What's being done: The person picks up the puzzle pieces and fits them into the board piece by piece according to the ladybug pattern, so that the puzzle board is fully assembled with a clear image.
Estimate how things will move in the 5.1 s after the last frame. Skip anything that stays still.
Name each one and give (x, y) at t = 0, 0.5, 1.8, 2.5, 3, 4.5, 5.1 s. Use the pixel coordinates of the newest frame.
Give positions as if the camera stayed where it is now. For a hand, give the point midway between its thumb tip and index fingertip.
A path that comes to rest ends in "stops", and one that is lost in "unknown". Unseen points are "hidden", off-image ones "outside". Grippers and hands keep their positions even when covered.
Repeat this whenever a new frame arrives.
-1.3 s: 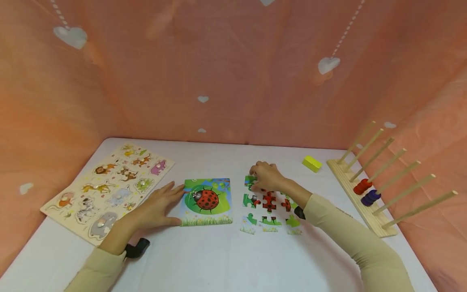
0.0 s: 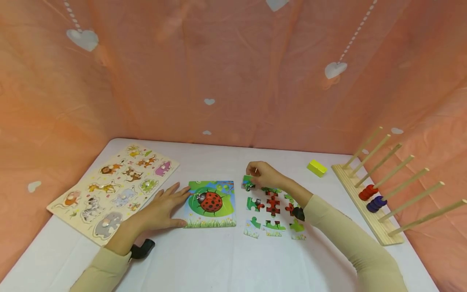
green corner puzzle piece: (248, 182) (202, 186) (195, 189) stops
blue and green edge puzzle piece: (271, 189) (271, 189) (271, 189) (271, 189) (271, 189) (270, 186) (247, 182)
right hand: (246, 179) (206, 181) (192, 192) (197, 206) (218, 191) (265, 188) (242, 180)

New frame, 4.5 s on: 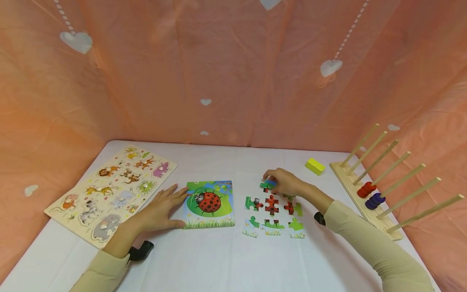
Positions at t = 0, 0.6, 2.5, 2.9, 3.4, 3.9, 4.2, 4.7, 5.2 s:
blue and green edge puzzle piece: (268, 185) (245, 182) (209, 186) stops
right hand: (264, 187) (240, 180) (203, 188) (202, 189) (202, 189) (201, 190) (203, 202) unknown

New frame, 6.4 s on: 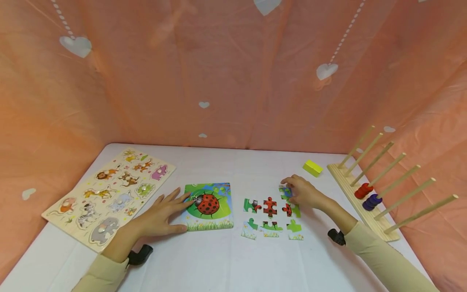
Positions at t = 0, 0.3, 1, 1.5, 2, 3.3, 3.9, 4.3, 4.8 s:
blue corner puzzle piece: (286, 192) (285, 192) (287, 191) (262, 181) (222, 189) stops
right hand: (282, 193) (281, 193) (280, 191) (256, 179) (218, 186) (214, 193) stops

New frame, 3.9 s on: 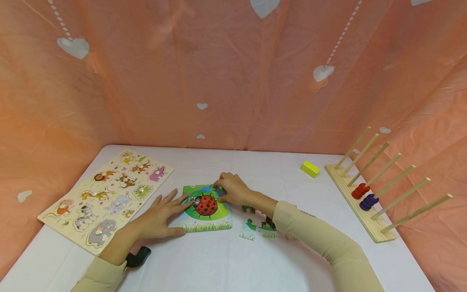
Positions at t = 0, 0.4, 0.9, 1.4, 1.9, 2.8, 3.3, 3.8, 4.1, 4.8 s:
green puzzle piece with ladybug head: (248, 208) (248, 208) (248, 208) hidden hidden (248, 205) (249, 205) (248, 204) (234, 201) (195, 204)
right hand: (212, 195) (212, 195) (212, 196) (213, 202) (216, 205) (245, 204) (245, 206) (244, 203) (230, 199) (193, 205)

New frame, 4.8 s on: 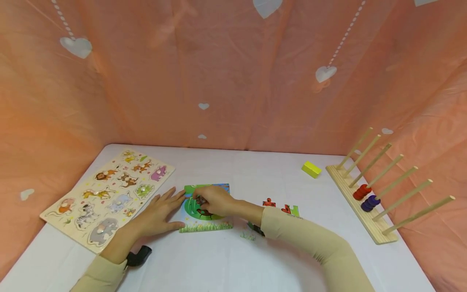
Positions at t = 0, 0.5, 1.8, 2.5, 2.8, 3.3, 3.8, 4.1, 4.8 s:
right hand: (193, 205) (191, 205) (189, 205) (185, 224) (183, 225) unknown

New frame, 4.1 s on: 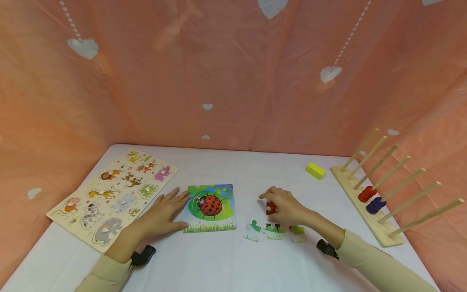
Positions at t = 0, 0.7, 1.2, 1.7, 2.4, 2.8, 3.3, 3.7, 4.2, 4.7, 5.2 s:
red black-spotted puzzle piece: (271, 208) (273, 208) (273, 207) (274, 205) (265, 202) (232, 197) (213, 202) (212, 204) (211, 205) stops
right hand: (259, 208) (266, 207) (267, 212) (269, 206) (260, 201) (227, 197) (207, 201) (207, 203) (207, 205) (202, 207) (200, 206)

